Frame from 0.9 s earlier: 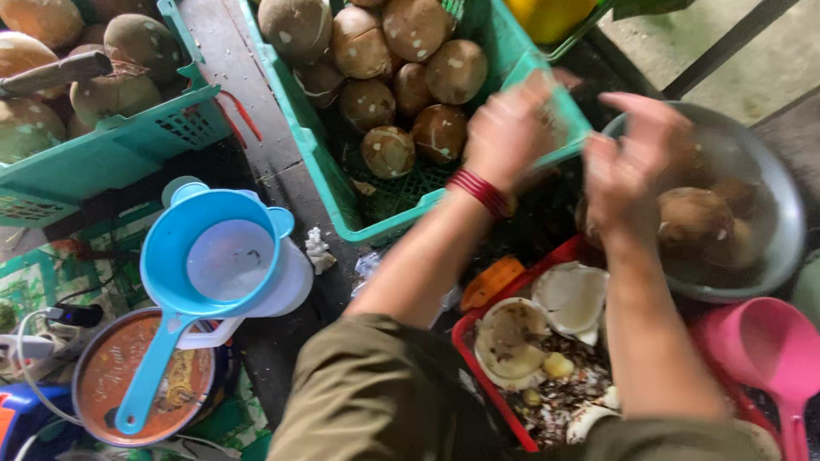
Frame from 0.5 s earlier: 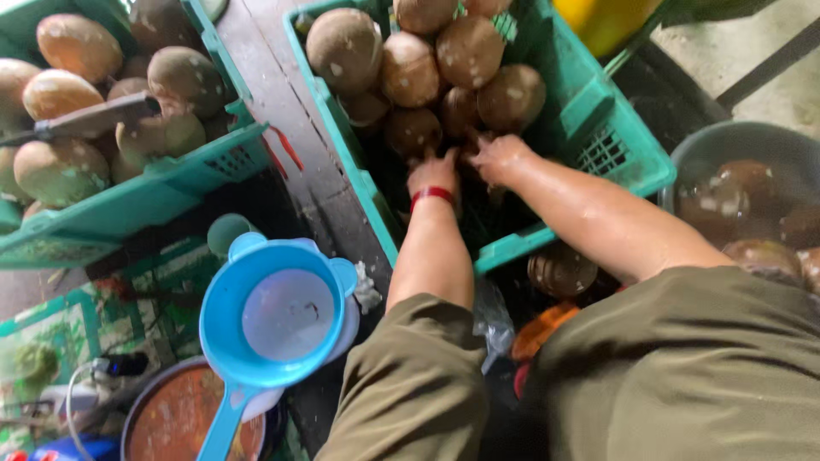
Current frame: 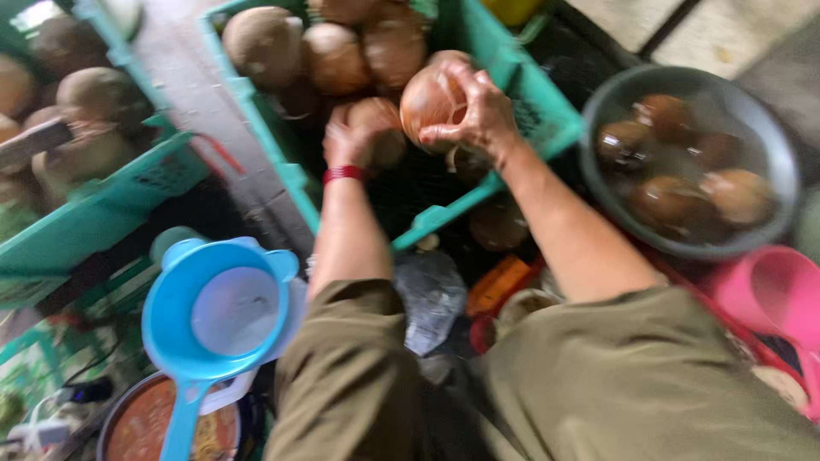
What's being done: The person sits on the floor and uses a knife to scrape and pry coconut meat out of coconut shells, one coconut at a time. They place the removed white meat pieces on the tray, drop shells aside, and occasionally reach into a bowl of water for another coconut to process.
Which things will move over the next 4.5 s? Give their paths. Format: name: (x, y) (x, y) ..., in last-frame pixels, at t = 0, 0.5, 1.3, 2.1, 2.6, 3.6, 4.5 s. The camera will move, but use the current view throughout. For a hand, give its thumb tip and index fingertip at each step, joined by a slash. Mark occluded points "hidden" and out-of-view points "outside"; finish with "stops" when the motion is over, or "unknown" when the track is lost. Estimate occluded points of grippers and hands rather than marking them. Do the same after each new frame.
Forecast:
brown shelled coconut: (433, 104) (695, 145) (695, 152) outside (730, 252) (667, 430) (663, 420)
brown shelled coconut: (374, 132) (629, 144) (669, 204) (715, 178) (646, 212) stops
small metal peeling knife: hidden hidden hidden hidden hidden (664, 335) (661, 371)
left hand: (396, 114)/(357, 95) (603, 144)/(553, 89) (633, 233)/(633, 160) (672, 167)/(665, 142) (634, 197)/(663, 202) (619, 452)/(608, 341) (628, 425)/(616, 352)
right hand: (426, 136)/(444, 61) (725, 147)/(725, 144) (691, 275)/(686, 252) (810, 142)/outside (703, 255)/(752, 229) (667, 359)/(648, 335) (650, 395)/(636, 373)

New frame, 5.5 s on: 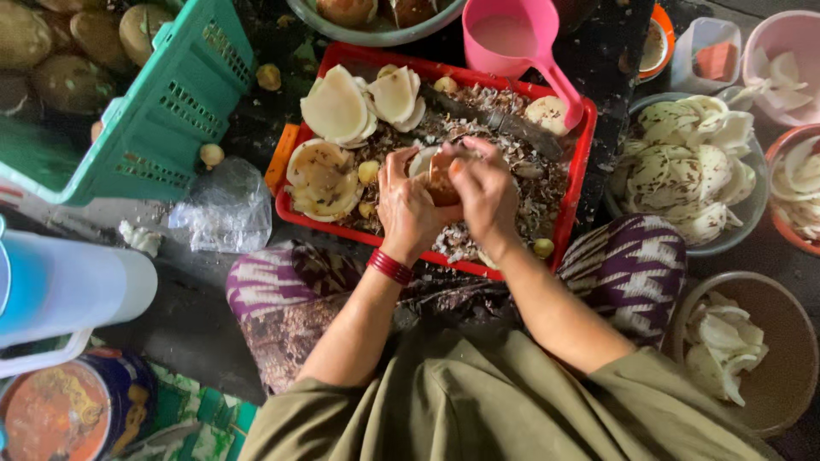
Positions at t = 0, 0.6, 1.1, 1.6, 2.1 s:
small metal peeling knife: (459, 151) (469, 129) (418, 179) (454, 154) (442, 133)
left hand: (458, 202)/(443, 175) (457, 201)/(422, 160) (456, 203)/(445, 186) (443, 204)/(442, 167) (448, 209)/(443, 169)
right hand: (453, 168)/(447, 153) (468, 152)/(456, 153) (454, 176)/(461, 158) (450, 173)/(446, 173) (453, 155)/(455, 148)

